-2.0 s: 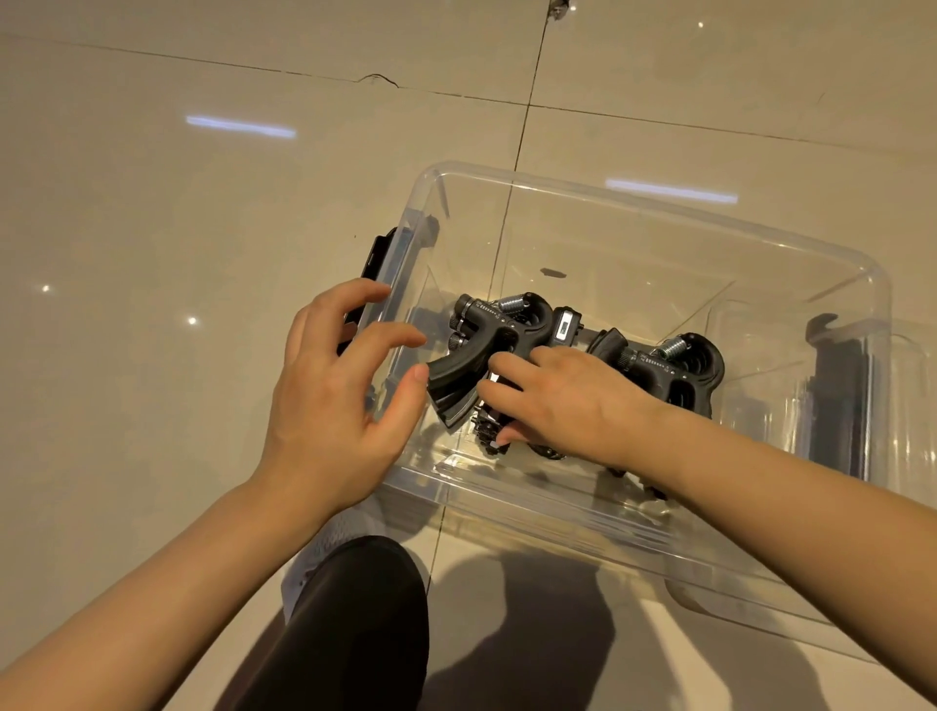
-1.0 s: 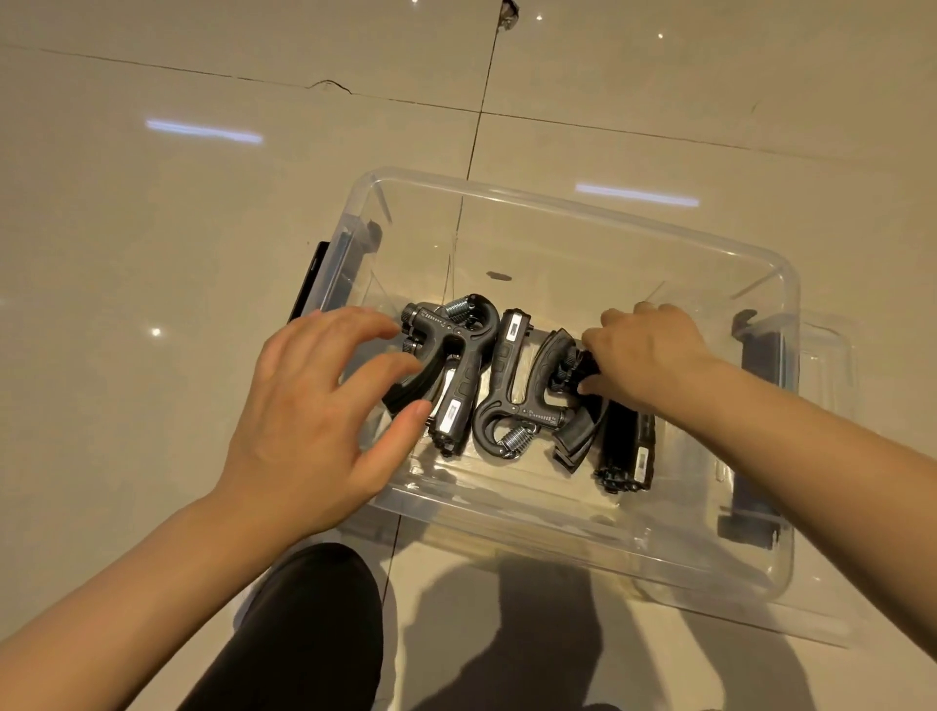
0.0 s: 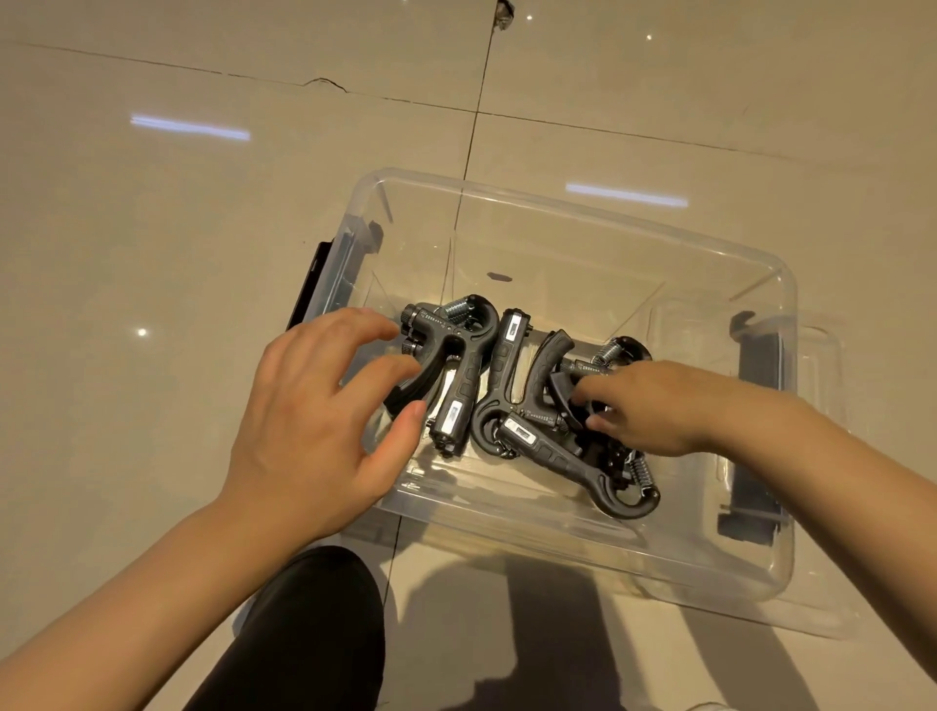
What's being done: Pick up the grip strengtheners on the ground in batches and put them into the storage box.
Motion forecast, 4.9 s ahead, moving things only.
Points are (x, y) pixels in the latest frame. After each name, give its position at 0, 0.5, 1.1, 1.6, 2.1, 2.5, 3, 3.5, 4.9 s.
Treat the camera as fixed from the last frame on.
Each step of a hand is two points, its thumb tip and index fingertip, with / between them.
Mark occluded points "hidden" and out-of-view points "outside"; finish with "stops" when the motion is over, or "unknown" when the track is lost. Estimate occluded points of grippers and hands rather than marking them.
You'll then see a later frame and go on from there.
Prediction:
black grip strengthener: (589, 454) (575, 424) (512, 387) (514, 389) (514, 389) (514, 389) (514, 389) hidden hidden
left hand: (415, 397)/(408, 371) (414, 396)/(410, 369) (412, 399)/(408, 372) (417, 398)/(410, 371) (423, 400)/(434, 377) unknown
right hand: (579, 420)/(565, 395) (534, 430)/(569, 337) (524, 445)/(517, 327) (569, 387)/(543, 316) (711, 462)/(616, 394) unknown

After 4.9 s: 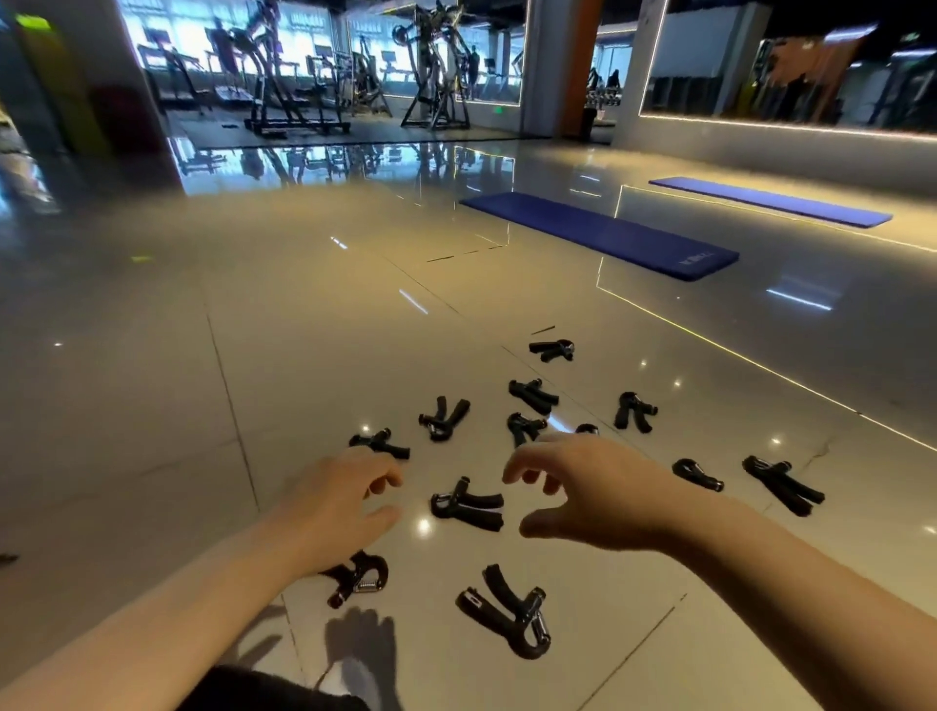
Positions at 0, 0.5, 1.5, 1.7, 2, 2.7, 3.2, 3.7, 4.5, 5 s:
black grip strengthener: (356, 578) (356, 578) (407, 574) (404, 579) (408, 581) (451, 530) (459, 532) (441, 550) outside hidden
black grip strengthener: (507, 611) (507, 611) (515, 597) (512, 593) (513, 593) (516, 542) (504, 542) (508, 553) outside hidden
left hand: (402, 502)/(410, 475) (370, 555)/(388, 516) (407, 606)/(399, 560) (378, 611)/(384, 540) (375, 621)/(389, 549) (463, 550)/(461, 516) (474, 558)/(473, 514) (460, 574)/(454, 531) outside unknown
right hand: (509, 515)/(489, 465) (489, 577)/(475, 540) (511, 614)/(498, 559) (488, 618)/(487, 553) (492, 613)/(482, 559) (510, 551)/(510, 515) (484, 533)/(491, 535) (486, 559)/(490, 540) outside unknown

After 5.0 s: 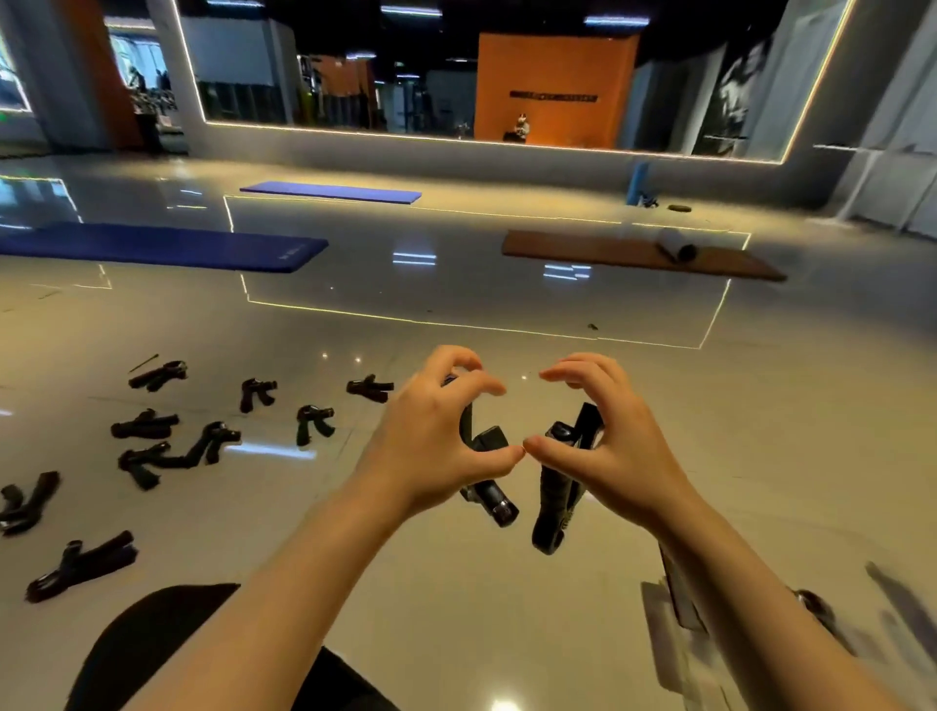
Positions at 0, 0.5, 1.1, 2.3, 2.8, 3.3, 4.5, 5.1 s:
black grip strengthener: (483, 466) (465, 556) (593, 520) outside outside outside (826, 582) (823, 599)
black grip strengthener: (562, 472) (609, 553) (647, 572) outside outside outside (845, 646) (837, 639)
left hand: (533, 448)/(509, 390) (504, 540)/(490, 468) (623, 519)/(595, 463) outside outside outside (867, 607)/(831, 585) (862, 626)/(829, 598)
right hand: (521, 439)/(532, 379) (580, 519)/(595, 464) (625, 556)/(627, 515) outside outside outside (894, 682)/(822, 656) (850, 669)/(817, 664)

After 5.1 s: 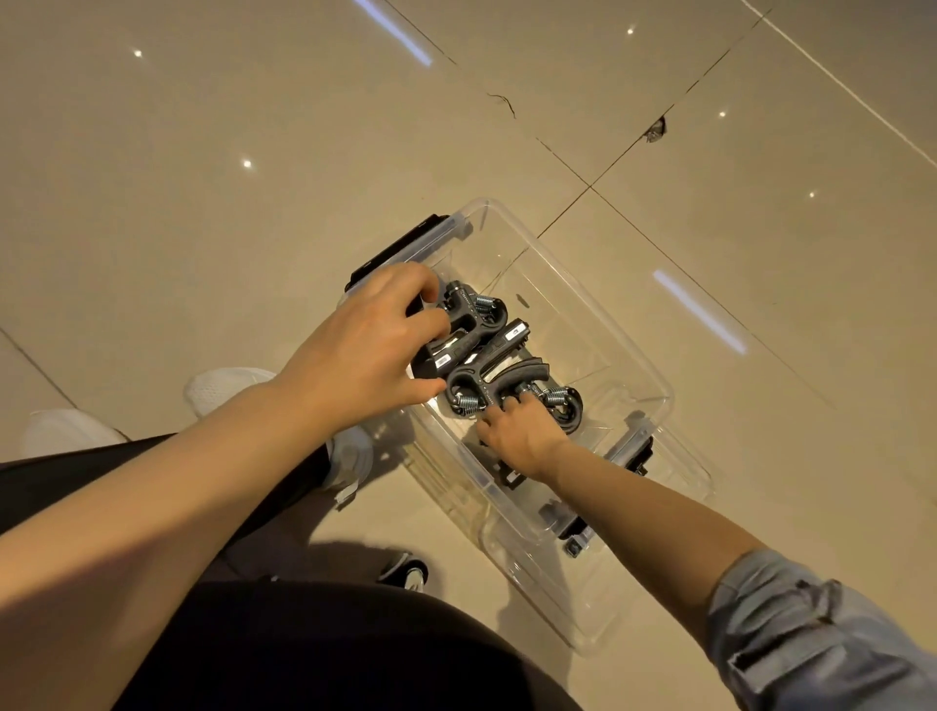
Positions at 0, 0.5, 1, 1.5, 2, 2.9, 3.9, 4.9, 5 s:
black grip strengthener: (422, 334) (413, 333) (407, 333) (405, 347) (477, 356) (551, 414) (548, 412) (535, 447) (535, 454)
black grip strengthener: (530, 422) (528, 436) (541, 415) (548, 412) (571, 422) hidden hidden hidden hidden
left hand: (436, 386)/(430, 339) (430, 383)/(424, 335) (430, 379)/(424, 334) (421, 374)/(412, 335) (497, 349)/(470, 307) (450, 388)/(434, 297) (469, 358)/(434, 270) (444, 353)/(454, 304) (428, 331)/(441, 281)
right hand: (502, 440)/(483, 417) (531, 417)/(482, 406) (494, 427)/(483, 405) (499, 426)/(489, 390) (473, 394)/(490, 355) (547, 372)/(546, 365) (510, 459)/(502, 417) (505, 427)/(495, 405) (500, 399)/(487, 380)

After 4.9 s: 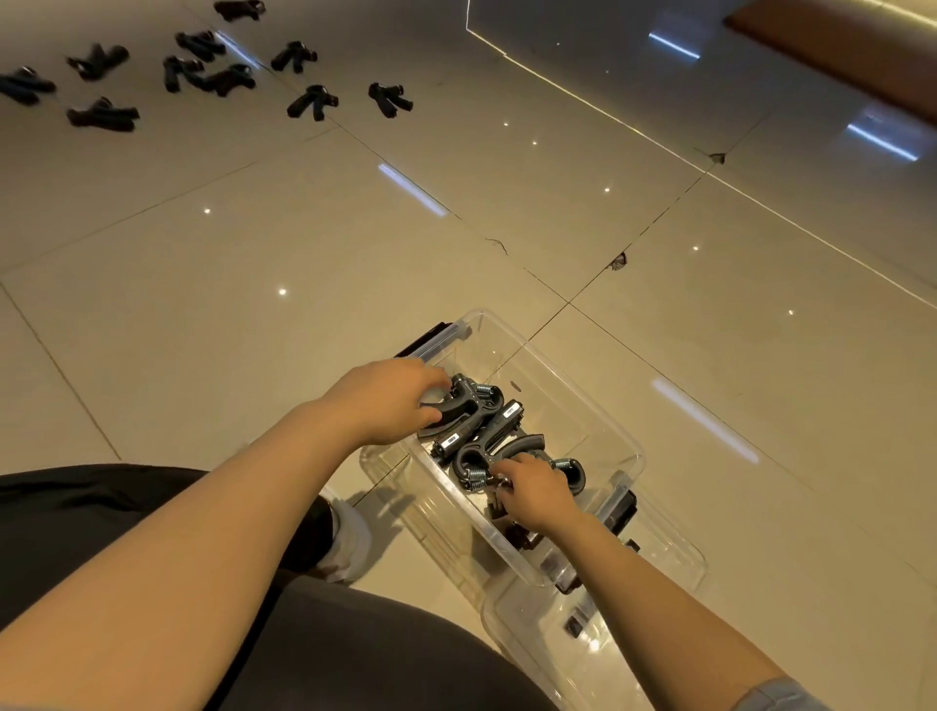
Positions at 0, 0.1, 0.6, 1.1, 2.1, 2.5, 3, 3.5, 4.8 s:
left hand: (444, 407)/(453, 375) (433, 388)/(443, 356) (285, 181)/(283, 152) (212, 22)/(210, 0) outside outside outside (302, 71)/(297, 67) (311, 114)/(342, 114)
right hand: (497, 486)/(489, 469) (491, 457)/(481, 444) (413, 230)/(410, 207) (336, 110)/(350, 89) outside outside (342, 8)/(365, 11) (357, 93)/(380, 96) (384, 113)/(397, 93)

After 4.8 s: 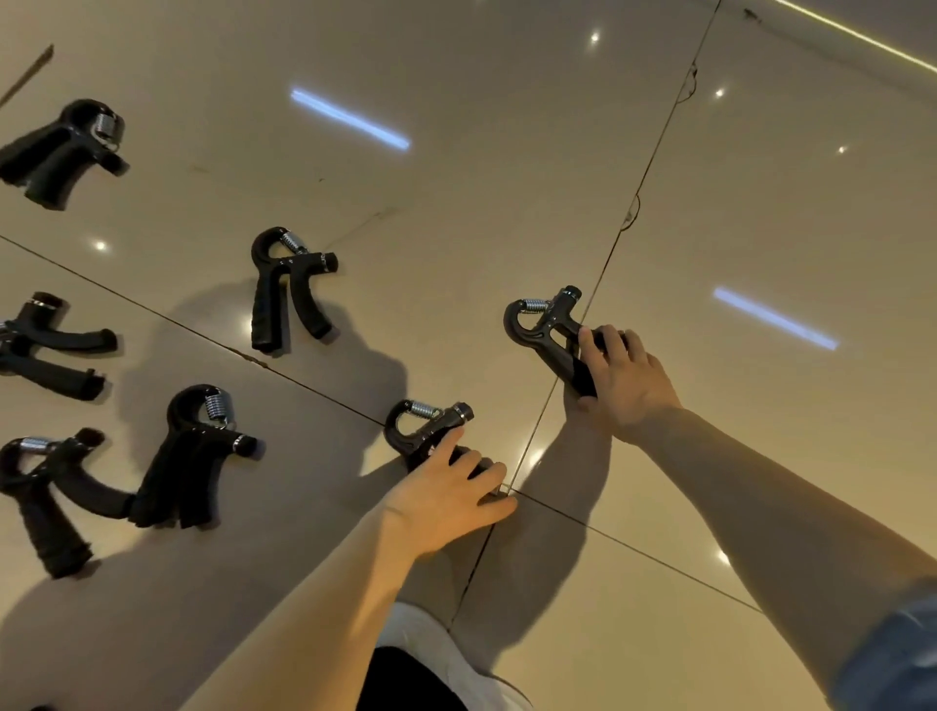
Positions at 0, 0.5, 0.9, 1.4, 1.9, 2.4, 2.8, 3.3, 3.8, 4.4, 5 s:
black grip strengthener: (436, 438) (445, 446) (651, 523) hidden hidden hidden hidden hidden hidden hidden hidden
black grip strengthener: (556, 336) (560, 448) (808, 703) hidden hidden hidden hidden hidden hidden outside outside
left hand: (445, 507)/(519, 483) (498, 501)/(475, 358) (727, 637)/(736, 436) unknown
right hand: (576, 395)/(583, 325) (538, 520)/(585, 457) outside/(790, 603) unknown

